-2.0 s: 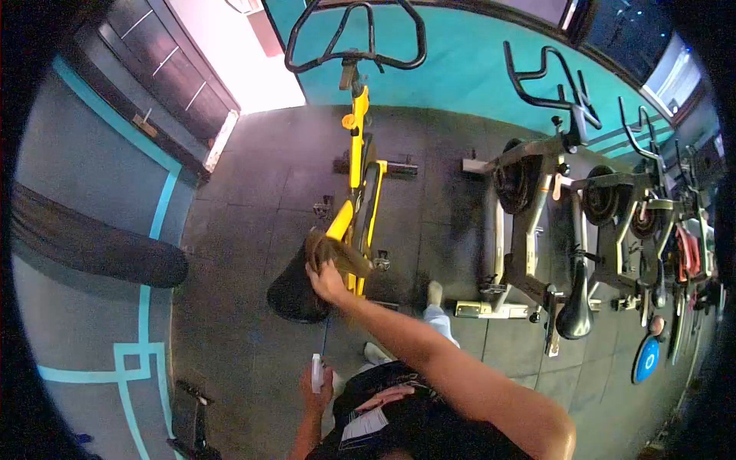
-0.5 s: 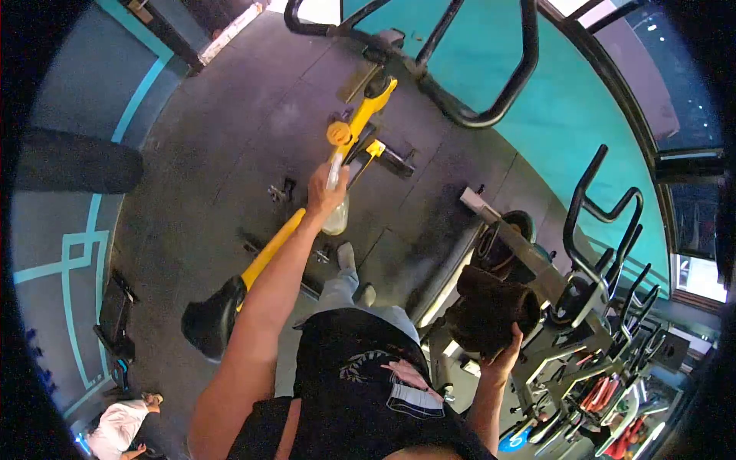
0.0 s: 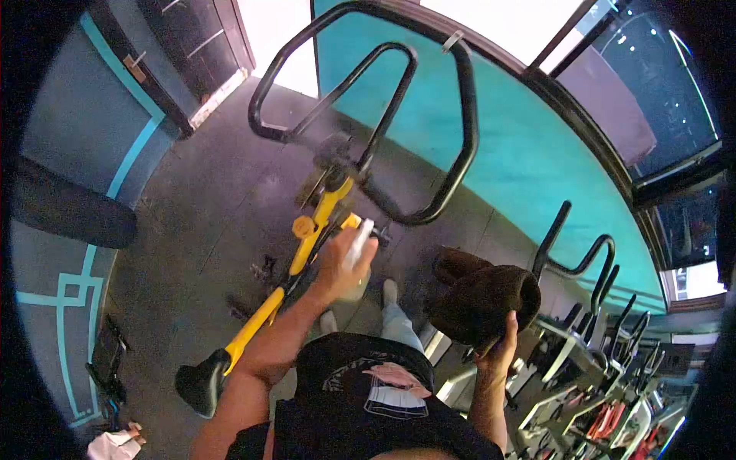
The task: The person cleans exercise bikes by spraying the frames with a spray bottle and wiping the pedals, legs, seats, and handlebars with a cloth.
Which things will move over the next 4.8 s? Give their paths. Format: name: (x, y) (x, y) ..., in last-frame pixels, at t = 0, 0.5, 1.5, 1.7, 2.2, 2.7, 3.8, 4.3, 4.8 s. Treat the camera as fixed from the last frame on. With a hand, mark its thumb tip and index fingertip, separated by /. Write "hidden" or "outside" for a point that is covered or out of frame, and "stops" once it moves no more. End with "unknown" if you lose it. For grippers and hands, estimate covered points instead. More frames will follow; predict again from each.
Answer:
clear spray bottle with white trigger: (355, 262) (456, 174) (325, 323) (296, 353) (266, 353) (297, 293) (264, 118) (262, 249) (228, 304)
dark brown cleaning cloth: (485, 299) (525, 185) (436, 201) (396, 235) (403, 220) (500, 119) (343, 28) (409, 34) (336, 7)
left hand: (373, 244)/(365, 241) (466, 148)/(457, 141) (317, 296)/(315, 296) (288, 327)/(286, 325) (253, 327)/(255, 325) (286, 269)/(279, 262) (262, 87)/(260, 92) (236, 218)/(246, 221) (208, 279)/(216, 278)
right hand: (514, 313)/(501, 297) (530, 207)/(520, 196) (428, 200)/(444, 176) (385, 244)/(387, 217) (409, 236)/(404, 208) (494, 143)/(509, 119) (361, 13)/(358, 0) (419, 39)/(406, 22) (342, 10)/outside

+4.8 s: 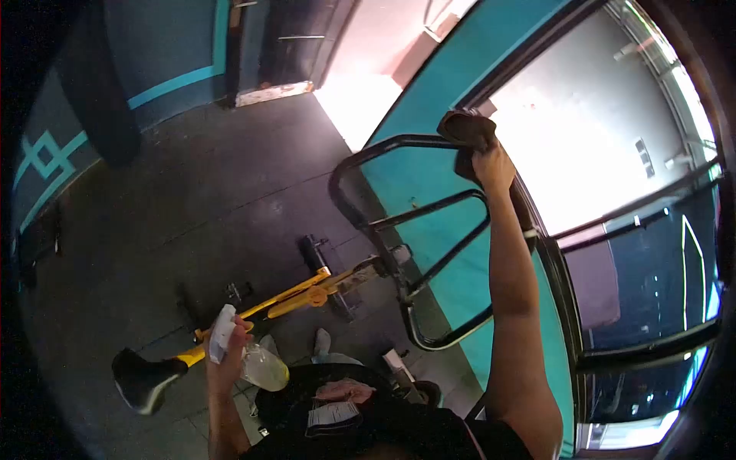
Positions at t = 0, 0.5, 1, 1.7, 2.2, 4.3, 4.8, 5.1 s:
clear spray bottle with white trigger: (252, 358) (222, 384) (227, 348) (250, 376) (274, 357) (408, 286) (284, 362) (274, 349)
dark brown cleaning cloth: (468, 136) (318, 210) (504, 316) (430, 195) (443, 279) (500, 327) (465, 214) (421, 254)
left hand: (241, 326)/(242, 323) (203, 355)/(209, 352) (214, 311)/(218, 310) (242, 347)/(243, 343) (270, 324)/(271, 323) (438, 267)/(429, 261) (283, 337)/(277, 333) (278, 325)/(273, 321)
right hand: (472, 145)/(491, 138) (327, 220)/(328, 206) (523, 315)/(511, 308) (418, 192)/(426, 188) (457, 280)/(457, 265) (489, 331)/(499, 318) (472, 218)/(480, 211) (422, 264)/(428, 256)

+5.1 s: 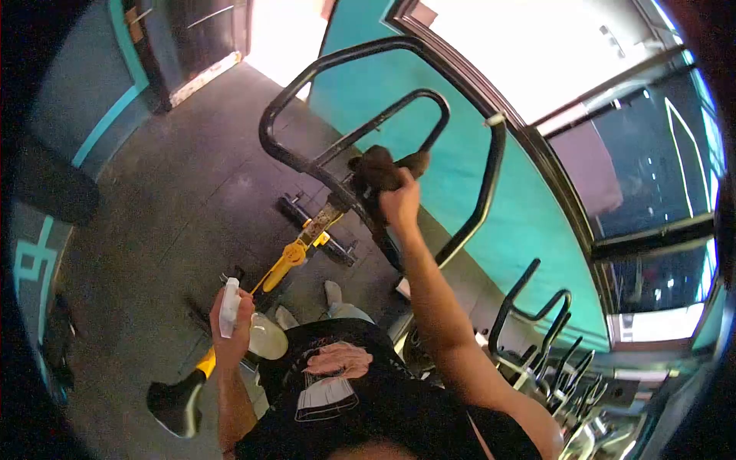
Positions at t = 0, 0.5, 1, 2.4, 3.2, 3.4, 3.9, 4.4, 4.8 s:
clear spray bottle with white trigger: (255, 328) (248, 311) (236, 330) (269, 308) (261, 309) (260, 323) (242, 341) (286, 336) (304, 367)
dark brown cleaning cloth: (382, 175) (455, 184) (380, 120) (415, 98) (409, 111) (425, 106) (389, 178) (473, 217) (474, 319)
left hand: (249, 301)/(246, 299) (241, 274)/(242, 279) (214, 299)/(216, 298) (256, 282)/(250, 275) (249, 283)/(245, 278) (244, 299)/(243, 296) (232, 313)/(228, 307) (324, 351)/(322, 295) (405, 356)/(404, 291)
right hand: (387, 185)/(391, 175) (449, 183)/(438, 183) (382, 100)/(384, 98) (417, 101)/(417, 83) (401, 97)/(406, 82) (426, 98)/(436, 89) (395, 169)/(414, 160) (519, 157)/(539, 109) (526, 256)/(533, 197)

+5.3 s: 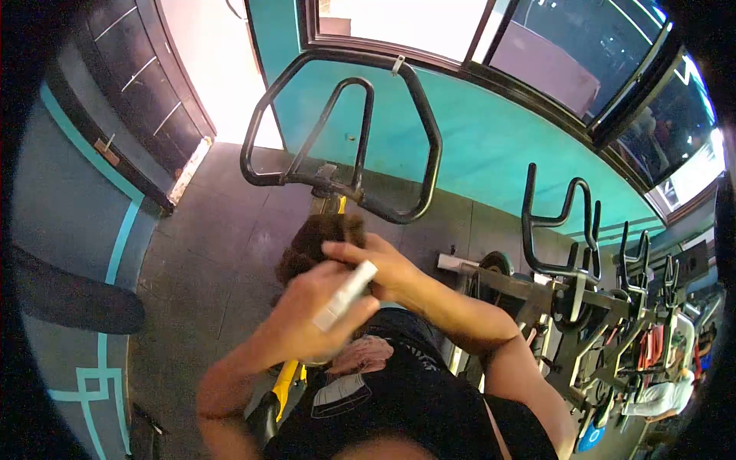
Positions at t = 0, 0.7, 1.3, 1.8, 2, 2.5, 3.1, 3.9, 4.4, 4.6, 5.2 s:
clear spray bottle with white trigger: (343, 299) (272, 344) (282, 325) (288, 317) (286, 310) (285, 322) (283, 326) (283, 326) (287, 325) (286, 309) (276, 343)
dark brown cleaning cloth: (319, 245) (369, 167) (352, 173) (359, 124) (359, 129) (343, 96) (308, 125) (320, 170) (334, 100) (334, 112) (357, 175)
left hand: (373, 308)/(363, 291) (259, 321)/(257, 293) (263, 298)/(261, 288) (268, 292)/(267, 285) (266, 287)/(267, 279) (270, 302)/(263, 288) (270, 308)/(255, 292) (269, 305)/(260, 292) (271, 306)/(260, 293) (271, 291)/(265, 278) (266, 325)/(258, 309)
right hand: (327, 246)/(321, 241) (339, 120)/(345, 122) (353, 154)/(360, 154) (356, 119)/(363, 109) (366, 98)/(367, 103) (317, 101)/(324, 94) (329, 65)/(316, 83) (289, 176)/(280, 167) (321, 111)/(317, 98) (332, 112)/(317, 103) (372, 181)/(366, 165)

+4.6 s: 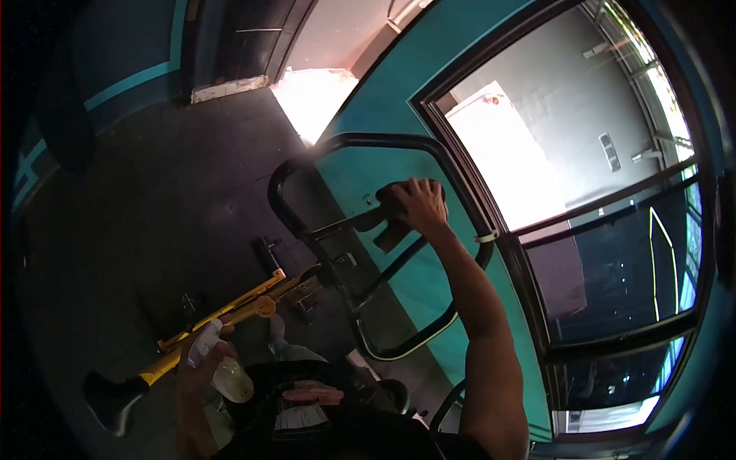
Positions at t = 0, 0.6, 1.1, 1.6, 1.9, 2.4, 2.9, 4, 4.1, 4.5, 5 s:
clear spray bottle with white trigger: (227, 370) (198, 388) (200, 413) (257, 409) (230, 446) outside (127, 443) (96, 418) stops
dark brown cleaning cloth: (400, 210) (370, 286) (330, 265) (333, 278) (319, 259) (330, 271) (331, 260) (328, 264) (327, 260) (325, 249) (323, 244)
left hand: (222, 346)/(220, 320) (198, 370)/(196, 342) (209, 399)/(208, 375) (270, 409)/(257, 393) (237, 441)/(216, 430) outside/(124, 456) (119, 442)/(115, 438) (103, 420)/(87, 412) (105, 418)/(84, 408) unknown
right hand: (398, 209)/(395, 188) (378, 304)/(384, 284) (335, 281)/(343, 258) (340, 302)/(347, 277) (325, 277)/(340, 256) (339, 286)/(350, 263) (344, 273)/(357, 252) (336, 274)/(354, 255) (337, 278)/(352, 257) (334, 262)/(349, 241) (336, 262)/(353, 242)

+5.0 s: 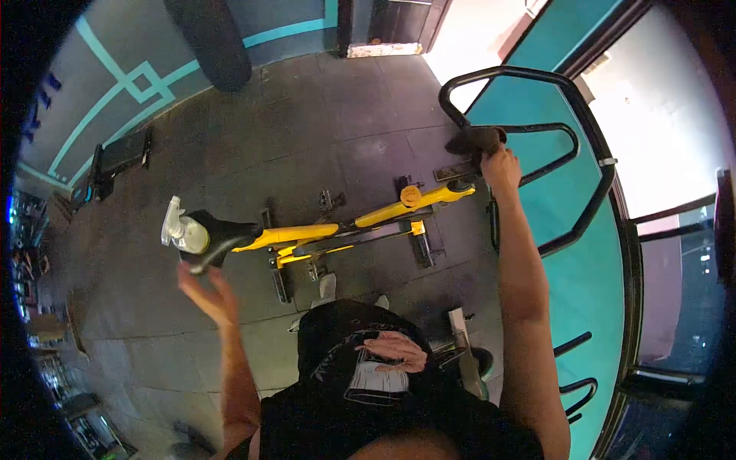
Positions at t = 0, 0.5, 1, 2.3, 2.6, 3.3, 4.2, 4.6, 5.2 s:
dark brown cleaning cloth: (477, 143) (500, 184) (501, 213) (494, 202) (495, 207) (495, 230) (493, 203) (558, 301) (566, 223)
gray towel: hidden hidden (265, 308) outside outside (370, 434) (376, 422) (558, 271) (633, 430)
left hand: (215, 269)/(182, 263) (294, 321)/(298, 315) (238, 308)/(258, 308) outside unknown
right hand: (486, 159)/(502, 148) (500, 211)/(512, 190) (508, 228)/(519, 214) (497, 224)/(510, 211) (493, 224)/(510, 204) (483, 250)/(491, 230) (485, 231)/(495, 211) (578, 316)/(579, 301) (550, 240)/(579, 230)

